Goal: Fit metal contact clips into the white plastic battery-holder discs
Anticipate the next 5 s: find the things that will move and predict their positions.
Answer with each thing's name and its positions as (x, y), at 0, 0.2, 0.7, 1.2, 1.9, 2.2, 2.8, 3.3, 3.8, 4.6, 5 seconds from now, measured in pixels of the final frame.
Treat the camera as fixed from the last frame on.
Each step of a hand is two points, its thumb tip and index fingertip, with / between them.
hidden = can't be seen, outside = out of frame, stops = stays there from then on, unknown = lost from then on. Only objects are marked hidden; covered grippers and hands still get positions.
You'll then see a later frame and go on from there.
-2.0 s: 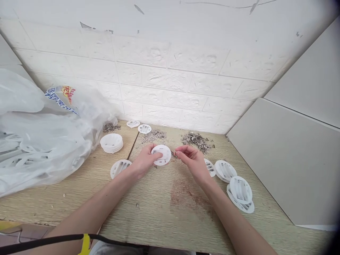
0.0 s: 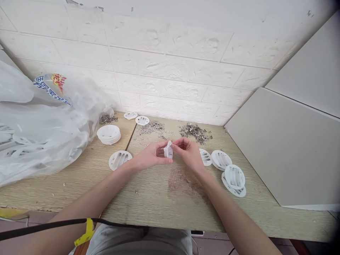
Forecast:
white plastic battery-holder disc: (168, 150) (168, 151) (168, 150) (168, 151) (166, 147) (164, 146) stops
thin metal screwdriver: (164, 137) (164, 137) (164, 137) (164, 137) (164, 137) (164, 137) (170, 148) (173, 146) (173, 143) (172, 145) (171, 146)
short white stick: (188, 144) (188, 144) (187, 144) (186, 146) (190, 142) (176, 151) (177, 151) (180, 148) (183, 149) (180, 151) (179, 151)
left hand: (176, 162)/(178, 145) (176, 163)/(179, 145) (175, 164)/(176, 144) (174, 165)/(177, 148) (175, 154)/(171, 142) (173, 148)/(171, 143) (171, 145)/(170, 143) (171, 146)/(171, 144) (169, 141)/(171, 146) stops
right hand: (171, 144)/(173, 146) (172, 145)/(172, 146) (172, 146)/(172, 148) (171, 146)/(171, 151) (188, 142)/(182, 140) (179, 148)/(170, 143) (173, 148)/(173, 150) (181, 144)/(177, 145) (179, 144)/(172, 141) (180, 146)/(171, 144) (179, 146)/(171, 146)

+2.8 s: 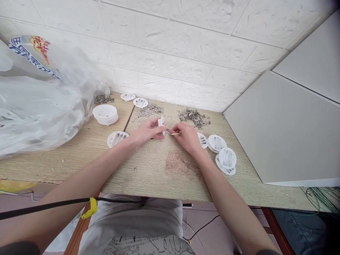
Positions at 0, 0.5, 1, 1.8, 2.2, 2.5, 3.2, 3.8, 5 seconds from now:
right hand: (172, 131)/(171, 133) (180, 127)/(175, 128) (178, 127)/(171, 124) (178, 129)/(170, 127) (177, 129)/(169, 130) (178, 131)/(168, 130) (178, 129)/(169, 127) (178, 129)/(170, 127) (177, 129)/(170, 129)

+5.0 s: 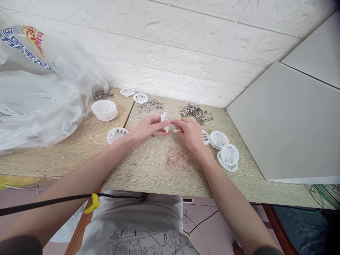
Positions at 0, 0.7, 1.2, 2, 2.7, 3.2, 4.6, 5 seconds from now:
white plastic battery-holder disc: (165, 123) (165, 123) (165, 122) (165, 123) (165, 125) (166, 122) (160, 132) (161, 130)
left hand: (171, 120)/(172, 125) (172, 121)/(172, 126) (170, 119)/(172, 125) (171, 123)/(173, 125) (174, 126)/(174, 125) (173, 121)/(174, 122) (159, 126)/(163, 125) (159, 123)/(160, 123)

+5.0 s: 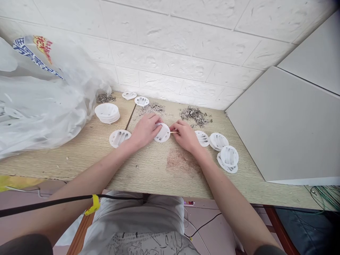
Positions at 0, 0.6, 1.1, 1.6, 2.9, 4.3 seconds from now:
white plastic battery-holder disc: (161, 132) (152, 146) (152, 146) (163, 139) (167, 135) (165, 132)
short white stick: (174, 132) (172, 132) (171, 132) (172, 132) (188, 111) (194, 108)
left hand: (160, 125)/(161, 126) (150, 138)/(155, 141) (153, 141)/(157, 143) (165, 134)/(166, 134) (167, 129)/(169, 130) (165, 127)/(168, 125)
right hand: (175, 131)/(170, 133) (176, 132)/(169, 133) (175, 132)/(168, 132) (174, 131)/(169, 132) (193, 112)/(190, 112) (183, 110)/(183, 111)

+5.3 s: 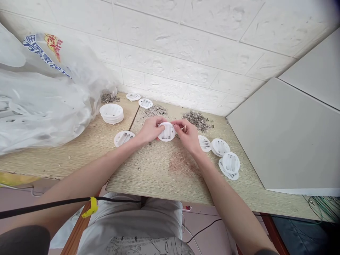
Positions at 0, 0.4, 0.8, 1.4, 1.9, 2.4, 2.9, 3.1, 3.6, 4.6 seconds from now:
left hand: (165, 128)/(170, 125) (165, 129)/(169, 125) (166, 131)/(171, 128) (168, 129)/(172, 129) (168, 127)/(172, 127) (169, 126)/(174, 125) (170, 125)/(173, 127) (172, 125)/(172, 127) (173, 127)/(172, 129) (175, 128)/(173, 129)
right hand: (175, 126)/(170, 124) (177, 126)/(173, 126) (176, 125)/(174, 126) (174, 127)/(171, 128) (176, 126)/(174, 128) (173, 125)/(173, 126) (173, 126)/(172, 126) (172, 126)/(171, 127) (170, 128)/(172, 129) (169, 129)/(174, 128)

